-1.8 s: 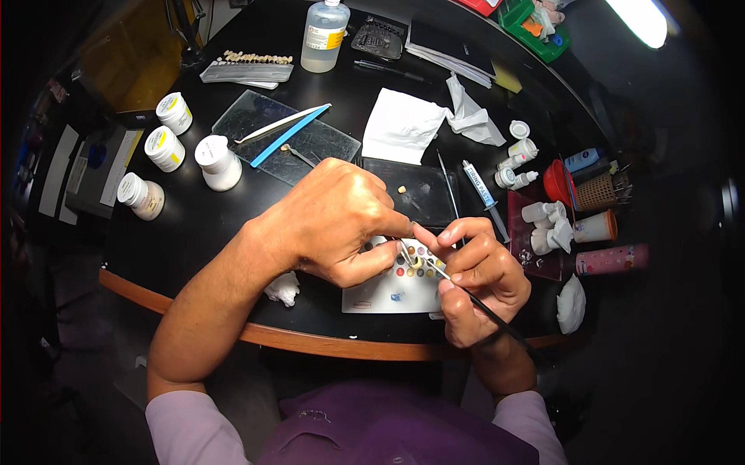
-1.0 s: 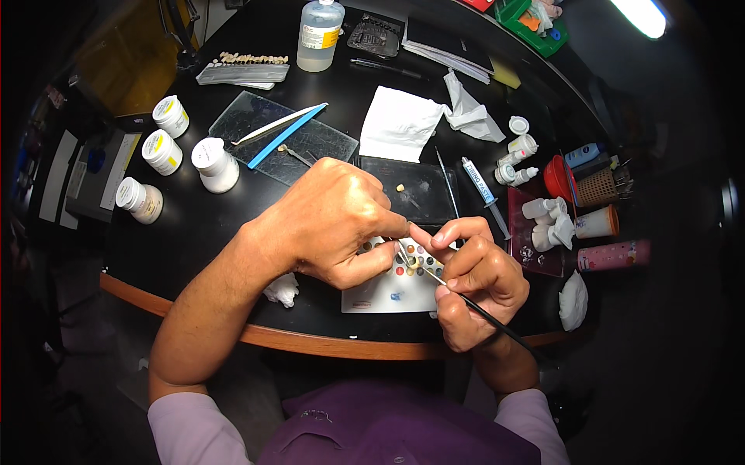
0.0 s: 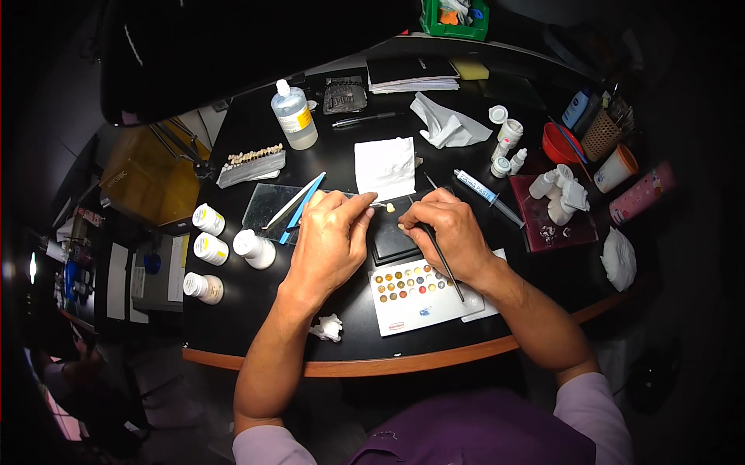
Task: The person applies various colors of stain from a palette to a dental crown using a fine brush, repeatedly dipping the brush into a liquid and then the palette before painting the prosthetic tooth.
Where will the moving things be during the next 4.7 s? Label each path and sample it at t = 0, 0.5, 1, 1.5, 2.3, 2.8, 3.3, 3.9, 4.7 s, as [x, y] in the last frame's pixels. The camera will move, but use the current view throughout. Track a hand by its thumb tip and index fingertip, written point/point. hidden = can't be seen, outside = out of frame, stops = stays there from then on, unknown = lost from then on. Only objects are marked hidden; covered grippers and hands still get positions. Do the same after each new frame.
fine black-handled brush: [439, 252] [431, 252] [443, 202] [434, 201] [449, 206] [456, 209] [456, 230] [490, 288] [497, 317]
metal tweezers: [376, 205] [371, 201] [365, 173] [365, 177] [369, 195] [374, 200] [381, 204] [401, 253] [406, 268]
ivory dental crown: [390, 208] [385, 204] [380, 178] [379, 181] [382, 201] [387, 205] [394, 211] [412, 269] [416, 287]
left hand: [366, 208]/[372, 193] [364, 203]/[369, 187] [359, 179]/[363, 165] [357, 179]/[363, 167] [363, 196]/[369, 182] [368, 200]/[375, 186] [373, 207]/[380, 193] [385, 256]/[400, 238] [389, 270]/[405, 251]
right hand: [409, 227]/[407, 220] [402, 224]/[409, 222] [412, 174]/[429, 175] [398, 180]/[416, 180] [402, 194]/[423, 190] [411, 201]/[432, 197] [415, 205]/[433, 206] [440, 277]/[448, 273] [440, 294]/[463, 296]

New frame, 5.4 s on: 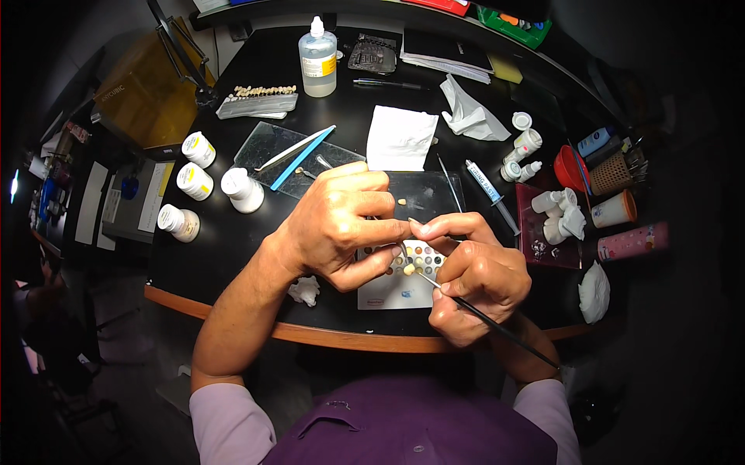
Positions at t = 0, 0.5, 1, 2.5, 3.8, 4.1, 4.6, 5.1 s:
fine black-handled brush: [483, 317] [481, 316] [483, 316] [480, 318] [468, 331] [463, 334] stops
metal tweezers: [404, 248] [404, 249] [405, 250] [404, 247] [397, 210] [391, 204] [371, 190] [373, 188]
ivory dental crown: [410, 269] [410, 269] [411, 270] [412, 267] [407, 228] [403, 223] [383, 205] [385, 204]
left hand: [382, 246]/[406, 228] [383, 248]/[402, 230] [379, 249]/[399, 230] [382, 246]/[410, 228] [372, 209]/[393, 191] [368, 203]/[388, 187] [356, 189]/[370, 178] [357, 188]/[371, 177]
right hand: [432, 281]/[457, 287] [432, 282]/[459, 288] [435, 281]/[462, 288] [432, 285]/[456, 293] [437, 309]/[439, 309] [434, 310]/[439, 312] stops

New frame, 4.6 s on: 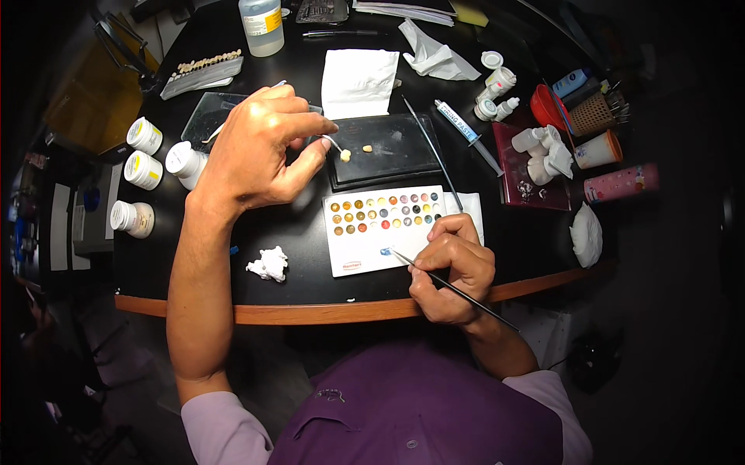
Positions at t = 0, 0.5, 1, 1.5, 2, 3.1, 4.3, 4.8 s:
fine black-handled brush: [456, 291] [454, 291] [453, 289] [455, 286] [452, 288] [476, 261] [464, 267] [477, 259]
metal tweezers: [329, 139] [331, 137] [337, 139] [334, 138] [333, 142] [377, 194] [356, 161] [367, 177]
ivory dental crown: [345, 155] [347, 153] [353, 156] [351, 155] [348, 157] [386, 215] [369, 180] [377, 196]
left hand: [312, 142]/[326, 127] [313, 139]/[327, 125] [316, 143]/[329, 127] [316, 144]/[331, 126] [322, 144]/[333, 129] [358, 202]/[393, 174] [339, 167]/[359, 147] [349, 179]/[370, 159]
right hand: [418, 268]/[424, 267] [415, 270]/[420, 267] [414, 271]/[419, 269] [419, 269]/[423, 268] [415, 267]/[420, 264] [421, 233]/[440, 237] [420, 259]/[430, 255] [428, 244]/[435, 244]

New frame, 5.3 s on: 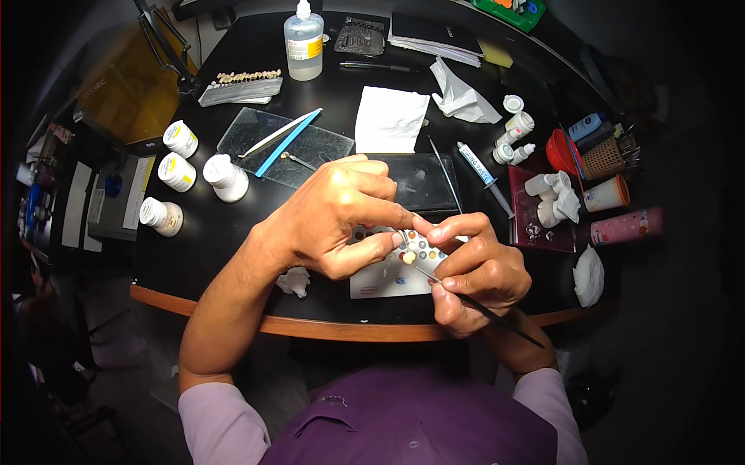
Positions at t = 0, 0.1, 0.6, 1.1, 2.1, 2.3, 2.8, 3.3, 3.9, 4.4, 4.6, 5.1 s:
fine black-handled brush: [477, 306] [478, 306] [461, 304] [457, 308] [475, 311] [476, 309] [479, 309] [475, 312] stops
left hand: [381, 248]/[414, 222] [380, 247]/[415, 222] [384, 243]/[417, 220] [384, 234]/[414, 222] [384, 247]/[422, 233] [387, 245]/[422, 231] [385, 246]/[426, 233] [385, 243]/[423, 229] [395, 243]/[432, 223] [384, 247]/[419, 226] [385, 247]/[419, 228] [387, 247]/[424, 231]
right hand: [436, 280]/[448, 281] [435, 280]/[446, 281] [422, 283]/[433, 281] [415, 283]/[422, 282] [428, 282]/[447, 287] [434, 278]/[447, 284] [436, 276]/[449, 281] [428, 284]/[448, 289] [425, 282]/[445, 285] [428, 284]/[447, 289] stops

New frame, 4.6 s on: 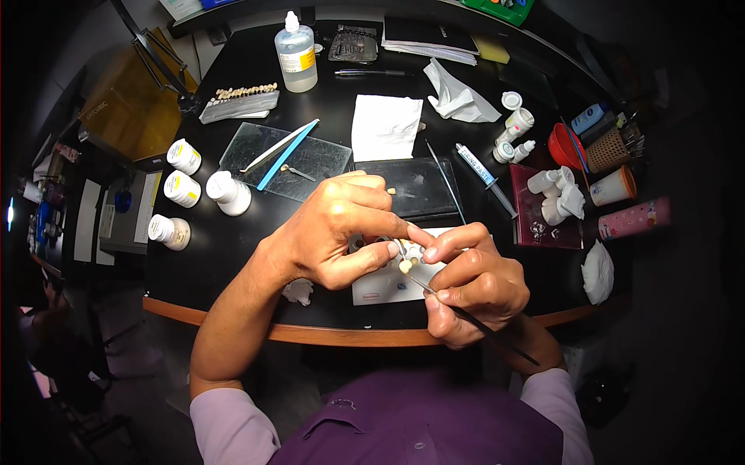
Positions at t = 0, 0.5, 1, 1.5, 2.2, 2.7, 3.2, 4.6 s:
left hand: [383, 254]/[416, 234] [385, 254]/[421, 236] [385, 254]/[423, 238] [386, 256]/[425, 239] [385, 257]/[422, 240] [385, 257]/[420, 241] [382, 259]/[421, 240] [372, 264]/[402, 238]

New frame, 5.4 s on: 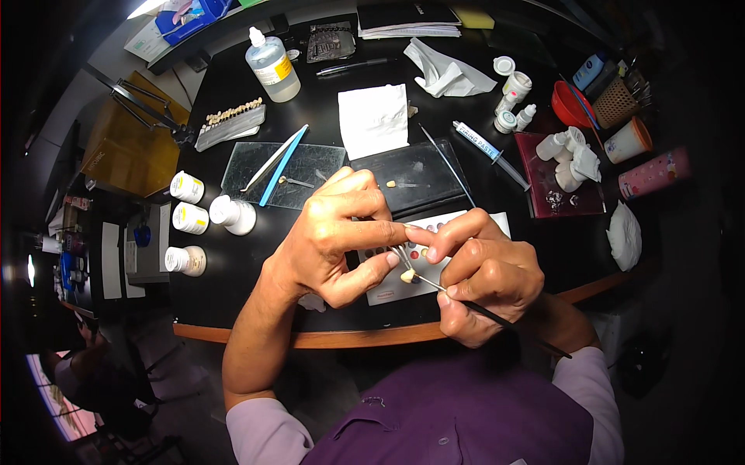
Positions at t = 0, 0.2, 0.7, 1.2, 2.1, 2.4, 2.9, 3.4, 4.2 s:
fine black-handled brush: [485, 313] [484, 314] [486, 310] [487, 311] [486, 313] [485, 315] [486, 317] [448, 314] [499, 293]
ivory dental crown: [407, 276] [406, 277] [406, 278] [408, 277] [408, 278] [407, 278] [406, 278] [409, 264] [413, 259]
left hand: [382, 258]/[419, 234] [382, 261]/[416, 234] [377, 266]/[409, 234] [380, 265]/[414, 235] [379, 267]/[409, 235] [378, 266]/[408, 234] [378, 264]/[407, 232] [386, 250]/[406, 231] [395, 249]/[424, 230]
right hand: [442, 286]/[458, 290] [440, 285]/[457, 290] [440, 285]/[458, 288] [440, 286]/[460, 291] [442, 289]/[461, 295] [442, 290]/[458, 295] [440, 293]/[458, 298] [412, 300]/[419, 300] [447, 277]/[464, 274]

